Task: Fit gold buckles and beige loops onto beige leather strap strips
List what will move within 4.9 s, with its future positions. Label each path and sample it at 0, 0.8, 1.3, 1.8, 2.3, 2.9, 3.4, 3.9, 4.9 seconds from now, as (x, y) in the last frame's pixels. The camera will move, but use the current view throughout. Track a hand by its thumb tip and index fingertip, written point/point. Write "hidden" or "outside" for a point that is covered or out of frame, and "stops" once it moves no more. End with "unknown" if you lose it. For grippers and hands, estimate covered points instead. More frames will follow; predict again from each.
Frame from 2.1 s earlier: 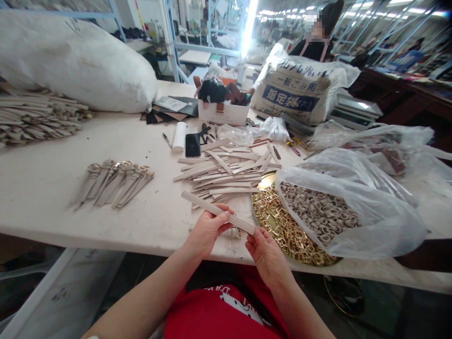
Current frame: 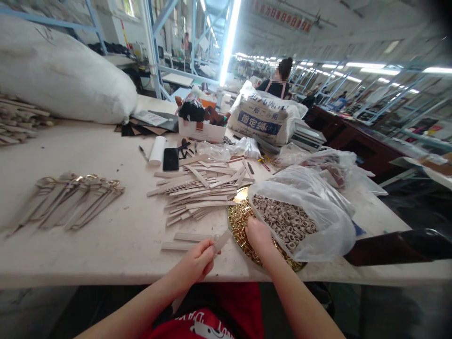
beige leather strap: (201, 266) (203, 276) (199, 263) (203, 267) (203, 270) (211, 260) (209, 260) (209, 258) (203, 269)
gold buckle: hidden (223, 245) (225, 244) (220, 249) (216, 256) (214, 252) hidden hidden (221, 254)
beige leather loop: hidden hidden hidden hidden hidden hidden (281, 221) (234, 242) (226, 259)
left hand: (218, 246)/(215, 256) (224, 245)/(218, 251) (216, 245)/(217, 254) (218, 256)/(219, 260) (219, 257)/(215, 265) (224, 260)/(221, 253) (226, 253)/(221, 263) (228, 250)/(221, 263) (221, 258)/(216, 252)
right hand: (249, 226)/(248, 226) (220, 250)/(224, 249) (226, 246)/(227, 236) (223, 248)/(223, 246) (225, 251)/(224, 259) (233, 255)/(230, 255) (279, 221)/(276, 222) (238, 240)/(229, 241) (227, 252)/(224, 257)

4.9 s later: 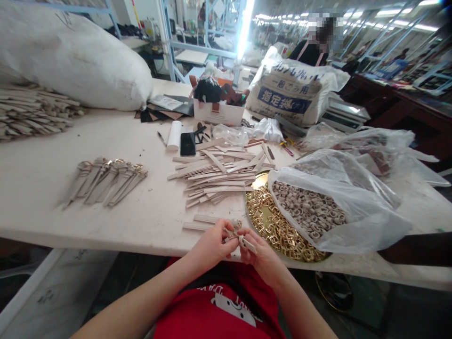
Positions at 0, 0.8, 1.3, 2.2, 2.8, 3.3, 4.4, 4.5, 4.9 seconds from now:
beige leather strap: (220, 249) (219, 255) (218, 260) (214, 234) (121, 187) hidden hidden hidden hidden
pair of buckled beige straps: (207, 223) (207, 223) (207, 223) (210, 229) (120, 183) hidden hidden hidden hidden
beige leather strap: hidden hidden hidden hidden hidden (187, 159) (235, 234) (236, 234) (237, 226)
gold buckle: (238, 236) (250, 246) (247, 254) (238, 226) hidden hidden hidden hidden hidden
beige leather loop: (243, 241) (241, 250) (236, 257) hidden hidden hidden hidden hidden hidden
left hand: (238, 240)/(233, 234) (236, 258)/(237, 244) (237, 264)/(237, 263) (222, 230)/(226, 224) (139, 185)/(144, 176) (195, 169)/(196, 164) (243, 232)/(252, 222) (244, 232)/(251, 222) (249, 222)/(251, 226)
right hand: (245, 235)/(241, 239) (240, 245)/(240, 243) (240, 254)/(238, 256) (242, 232)/(242, 221) (241, 235)/(239, 228) (237, 234)/(235, 229) (294, 205)/(294, 208) (294, 207)/(294, 209) (290, 204)/(290, 209)

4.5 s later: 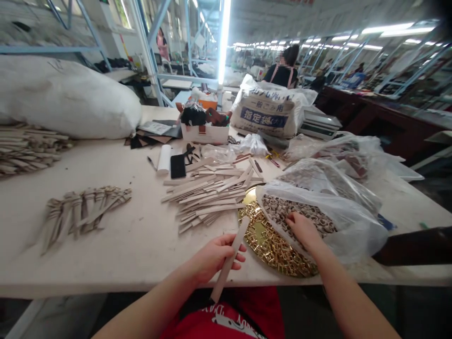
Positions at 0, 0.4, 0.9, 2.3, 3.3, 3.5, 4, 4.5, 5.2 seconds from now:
beige leather strap: (230, 259) (231, 250) (218, 257) (224, 257) (214, 258) (219, 263) (224, 262) stops
beige leather loop: hidden (281, 221) (250, 245) hidden hidden hidden hidden hidden hidden
gold buckle: hidden hidden hidden (243, 238) (237, 245) (238, 249) (235, 252) (231, 255) hidden
left hand: (238, 257)/(245, 244) (243, 244)/(246, 248) (232, 253)/(234, 259) (241, 238)/(238, 239) (235, 250)/(235, 255) (235, 253)/(236, 258) (238, 254)/(233, 261) (241, 259)/(233, 267) (244, 247)/(243, 253)
right hand: (287, 219)/(288, 222) (281, 220)/(283, 224) (251, 245)/(250, 242) (247, 232)/(247, 236) (239, 246)/(240, 244) (243, 245)/(245, 246) (244, 248)/(243, 255) (238, 255)/(242, 260) (286, 217)/(286, 220)

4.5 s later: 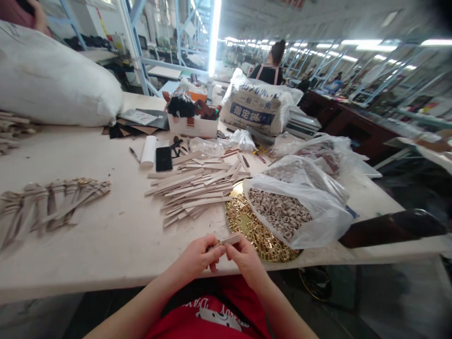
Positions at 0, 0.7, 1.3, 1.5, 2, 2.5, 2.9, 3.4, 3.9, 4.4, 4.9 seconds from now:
beige leather strap: (210, 250) (214, 255) (200, 254) (201, 251) (199, 248) (198, 253) (195, 253) (197, 259) (199, 271) (196, 275) (186, 253)
gold buckle: (218, 245) hidden hidden hidden hidden (222, 237) (222, 240) (226, 244) (235, 243) (224, 239) (214, 235)
beige leather loop: hidden (270, 208) (237, 226) (235, 226) (230, 225) (228, 236) (228, 242) (226, 249) (219, 245) (213, 242) (208, 239)
left hand: (227, 248)/(219, 257) (230, 237)/(229, 244) (227, 232)/(226, 240) (225, 232)/(225, 239) (222, 232)/(220, 242) (224, 241)/(225, 242) (221, 244)/(220, 235) (222, 252)/(219, 251) (223, 261)/(223, 253) (224, 257)/(226, 248) (211, 208)/(210, 207)
right hand: (225, 245)/(228, 249) (270, 209)/(270, 212) (240, 229)/(235, 225) (238, 228)/(234, 222) (233, 229)/(232, 226) (230, 234)/(229, 235) (234, 234)/(229, 241) (229, 241)/(230, 247) (229, 246)/(227, 246) (226, 247)/(220, 247) (221, 244)/(225, 228)

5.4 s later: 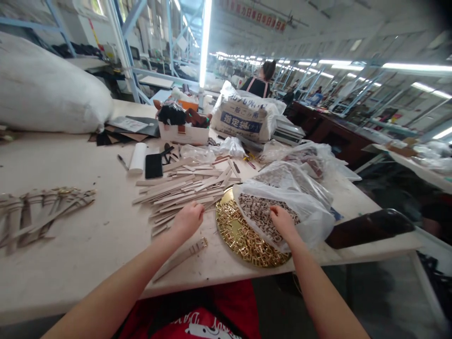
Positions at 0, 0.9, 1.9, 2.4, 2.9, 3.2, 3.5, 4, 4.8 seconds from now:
beige leather strap: (194, 210) (203, 253) (195, 260) (197, 261) (187, 253) (193, 257) (192, 258) (199, 255) (195, 257)
beige leather loop: (273, 210) (229, 234) (222, 250) (215, 249) hidden hidden hidden hidden hidden
gold buckle: hidden hidden hidden hidden hidden hidden (240, 219) (215, 241) (213, 258)
left hand: (199, 215)/(203, 214) (214, 244)/(217, 250) (208, 256)/(204, 268) (209, 257)/(213, 244) (200, 238)/(199, 248) (206, 243)/(206, 251) (205, 244)/(205, 251) (217, 241)/(213, 245) (210, 254)/(211, 259)
right hand: (272, 211)/(269, 208) (232, 230)/(232, 229) (222, 253)/(219, 246) (216, 250)/(222, 229) (253, 217)/(250, 219) (243, 221)/(241, 222) (244, 221)/(241, 222) (218, 250)/(215, 246) (217, 259)/(214, 243)

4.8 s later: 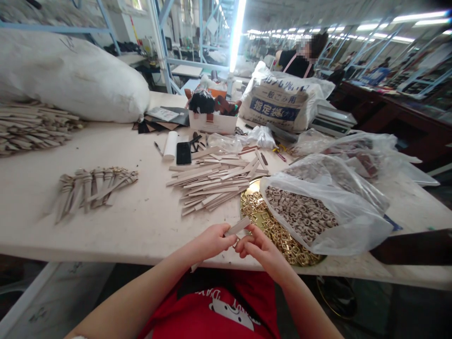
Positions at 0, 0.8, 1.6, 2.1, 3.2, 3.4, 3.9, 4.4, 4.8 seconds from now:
beige leather strap: (220, 239) (219, 244) (225, 246) (226, 248) (224, 245) (228, 245) (227, 246) (228, 237) (225, 244)
gold buckle: (238, 243) (245, 230) (237, 236) (237, 242) hidden hidden hidden hidden hidden
beige leather loop: hidden hidden hidden hidden hidden hidden (289, 214) (254, 227) (251, 234)
left hand: (235, 239)/(235, 244) (233, 241)/(232, 249) (239, 242)/(238, 247) (240, 242)/(237, 248) (243, 239)/(242, 241) (245, 239)/(243, 243) (244, 241)/(241, 245) (245, 230)/(242, 238) (243, 240)/(239, 247)
right hand: (242, 244)/(239, 230) (249, 229)/(247, 223) (240, 237)/(238, 237) (244, 236)/(242, 242) (283, 217)/(281, 219) (294, 216)/(294, 220) (291, 214)/(292, 217) (259, 227)/(257, 225) (252, 234)/(249, 230)

